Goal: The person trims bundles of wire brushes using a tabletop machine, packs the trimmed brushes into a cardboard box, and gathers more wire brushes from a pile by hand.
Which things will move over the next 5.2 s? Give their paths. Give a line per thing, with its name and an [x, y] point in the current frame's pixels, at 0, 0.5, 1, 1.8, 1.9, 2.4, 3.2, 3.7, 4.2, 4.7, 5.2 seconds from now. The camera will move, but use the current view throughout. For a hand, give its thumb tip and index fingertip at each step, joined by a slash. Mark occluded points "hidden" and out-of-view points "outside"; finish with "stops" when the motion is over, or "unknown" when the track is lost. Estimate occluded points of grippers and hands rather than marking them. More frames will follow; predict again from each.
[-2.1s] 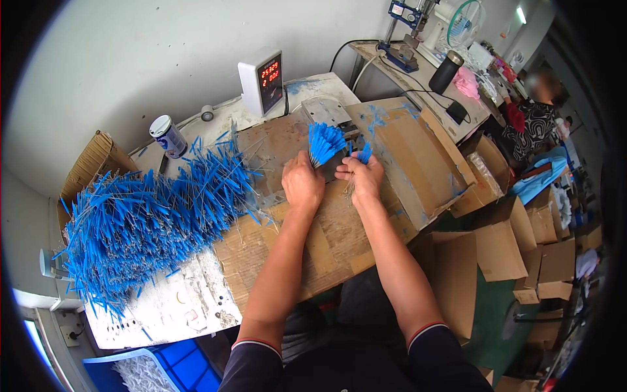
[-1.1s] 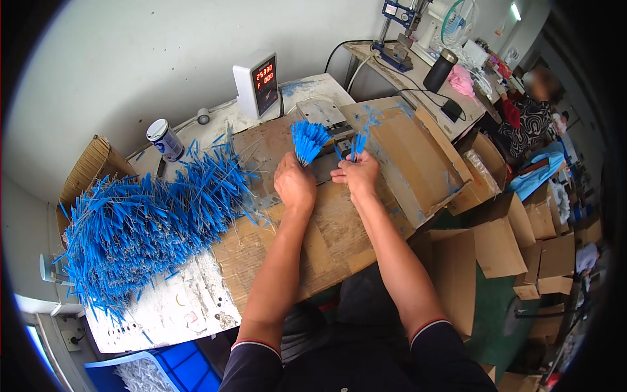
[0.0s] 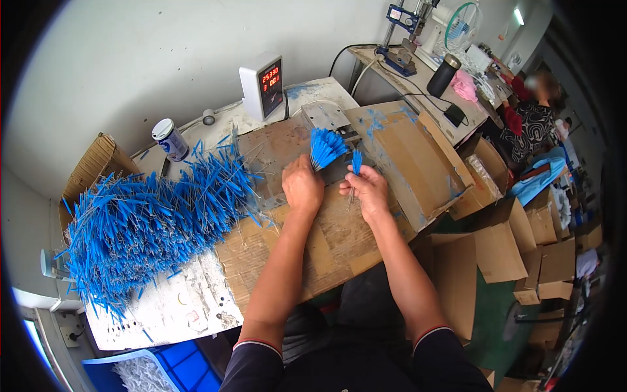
large bundle of blue wire brushes: [323, 153] [316, 150] [314, 148] [313, 149] [313, 149] [322, 150] [317, 150] [310, 149] [310, 150] [323, 152] [314, 150]
small bunch of blue wire brushes: [356, 168] [371, 156] [356, 168] [356, 162] [357, 162] [357, 166] [353, 169] [353, 158] hidden hidden hidden
right hand: [350, 172]/[351, 169] [362, 161]/[359, 158] [346, 174]/[349, 172] [344, 166]/[349, 163] [344, 165]/[349, 162] [350, 168]/[350, 166] [348, 171]/[350, 171] [346, 162]/[349, 162] [347, 156]/[349, 158] [355, 165]/[354, 166] [350, 171]/[352, 175]

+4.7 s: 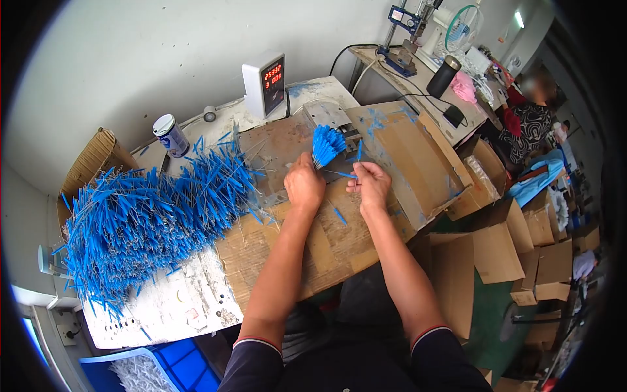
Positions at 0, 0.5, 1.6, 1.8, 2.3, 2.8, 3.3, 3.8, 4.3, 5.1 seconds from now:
large bundle of blue wire brushes: [324, 150] [315, 148] [309, 145] [305, 143] [315, 146] [291, 143] [296, 143] [298, 144] [313, 146] [310, 146]
single blue wire brush: [345, 175] [337, 173] [344, 162] [359, 154] [358, 169] [365, 159] [340, 161] [342, 152] hidden hidden
left hand: [312, 169]/[310, 162] [305, 166]/[303, 159] [310, 161]/[304, 156] [309, 157]/[304, 153] [313, 162]/[309, 157] [299, 155]/[295, 153] [300, 156]/[297, 153] [302, 159]/[298, 154] [308, 163]/[304, 159] [305, 164]/[302, 158]
right hand: [356, 163]/[355, 164] [351, 169]/[353, 173] [338, 163]/[333, 158] [354, 152]/[348, 152] [350, 172]/[350, 166] [356, 166]/[356, 171] [340, 166]/[346, 167] [338, 158]/[346, 160] [338, 175]/[347, 174] [330, 177]/[334, 176]

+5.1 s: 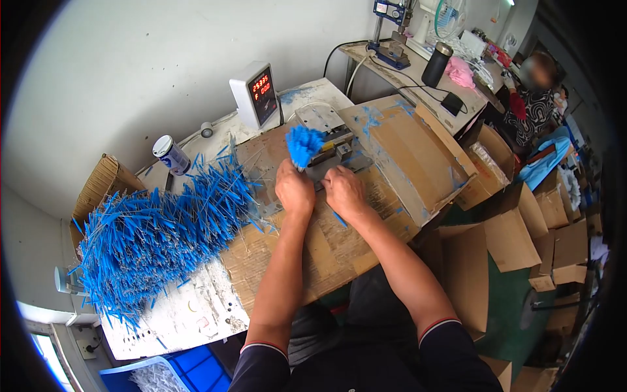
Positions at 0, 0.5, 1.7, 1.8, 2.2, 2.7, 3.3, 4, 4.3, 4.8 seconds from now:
large bundle of blue wire brushes: [303, 152] [292, 154] [274, 153] [274, 154] [277, 154] [297, 152] [318, 153] [328, 194] [334, 209] [326, 206]
single blue wire brush: [339, 219] [339, 219] [340, 160] [339, 160] [339, 159] [341, 156] hidden hidden hidden hidden
single blue wire brush: [319, 187] [314, 138] hidden hidden hidden hidden hidden hidden hidden hidden
left hand: [300, 170]/[296, 165] [307, 158]/[314, 159] [288, 157]/[290, 153] [288, 156]/[290, 154] [289, 157]/[292, 155] [300, 167]/[294, 162] [307, 172]/[305, 166] [344, 204]/[347, 207] [351, 215]/[352, 218] [342, 214]/[344, 219]
right hand: [326, 181]/[330, 180] [321, 171]/[325, 174] [342, 171]/[344, 173] [341, 170]/[343, 172] [341, 169]/[342, 171] [340, 163]/[343, 170] [349, 170]/[350, 174] [415, 180]/[397, 170] [338, 191]/[330, 174] [340, 179]/[332, 163]

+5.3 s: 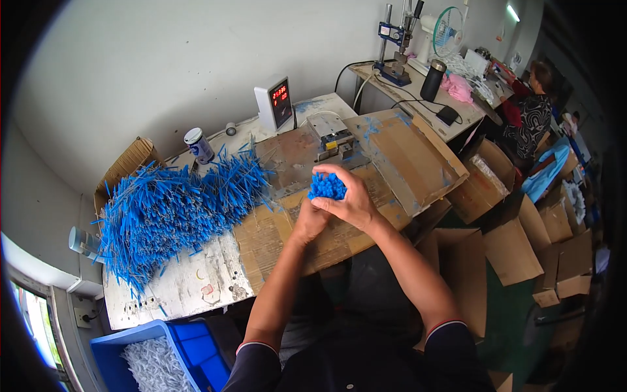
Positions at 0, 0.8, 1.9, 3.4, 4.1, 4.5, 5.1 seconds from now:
large bundle of blue wire brushes: [327, 189] [318, 202] [348, 203] [358, 311] [361, 313] hidden hidden
left hand: [336, 202]/[339, 197] [334, 203]/[334, 193] [336, 236]/[333, 210] [372, 280]/[376, 283] [390, 316]/[397, 292] [379, 304]/[383, 294] [352, 261]/[355, 268]
right hand: [316, 202]/[318, 170] [301, 185]/[302, 161] [333, 202]/[333, 200] [340, 329]/[350, 331] [351, 335]/[345, 335] [340, 334]/[338, 327] [333, 311]/[337, 311]

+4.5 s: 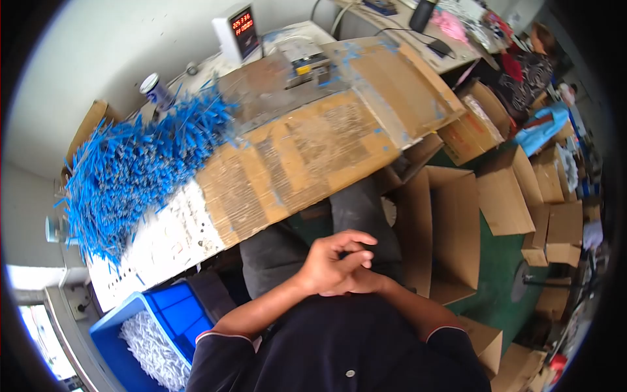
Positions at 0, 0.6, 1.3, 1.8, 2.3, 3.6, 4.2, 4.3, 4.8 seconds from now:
large bundle of blue wire brushes: hidden hidden [371, 228] [388, 228] [381, 232] [370, 236] [374, 237] [371, 236] [372, 242]
left hand: [367, 255]/[372, 242] [332, 200]/[336, 210] [371, 227]/[368, 225] [385, 223]/[383, 224] [376, 229]/[372, 225] [375, 237]/[364, 218] [368, 234]/[370, 224] [376, 238]/[374, 226] [380, 245]/[374, 237]
right hand: [323, 289]/[321, 280] [314, 261]/[318, 261] [366, 242]/[361, 246] [385, 242]/[375, 239] [381, 244]/[370, 242] [364, 251]/[359, 245] [370, 248]/[362, 243] [363, 252]/[357, 247] [358, 262]/[351, 257]

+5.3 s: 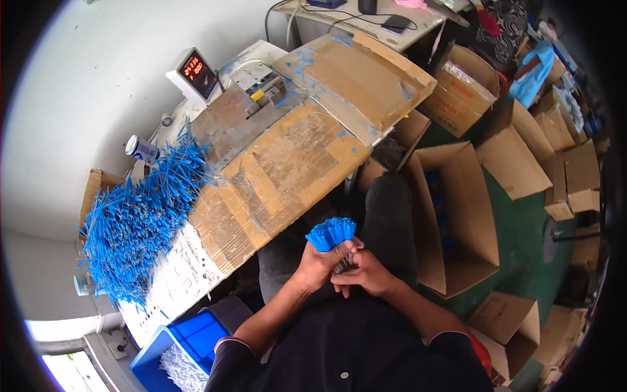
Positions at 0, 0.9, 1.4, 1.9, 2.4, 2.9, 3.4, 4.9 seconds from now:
large bundle of blue wire brushes: [334, 241] [370, 163] [423, 235] [337, 194] [331, 205] [306, 236] [343, 174] [329, 243]
left hand: [352, 244]/[355, 241] [356, 268]/[359, 260] [349, 264]/[353, 260] [345, 255]/[348, 253] [321, 246]/[326, 240] [322, 237]/[329, 231] [298, 227]/[321, 221] [348, 247]/[342, 261]
right hand: [332, 279]/[333, 270] [338, 193]/[348, 206] [343, 205]/[349, 210] [335, 211]/[342, 218] [326, 242]/[339, 243] [312, 265]/[308, 275] [336, 221]/[338, 238] [388, 238]/[375, 232]

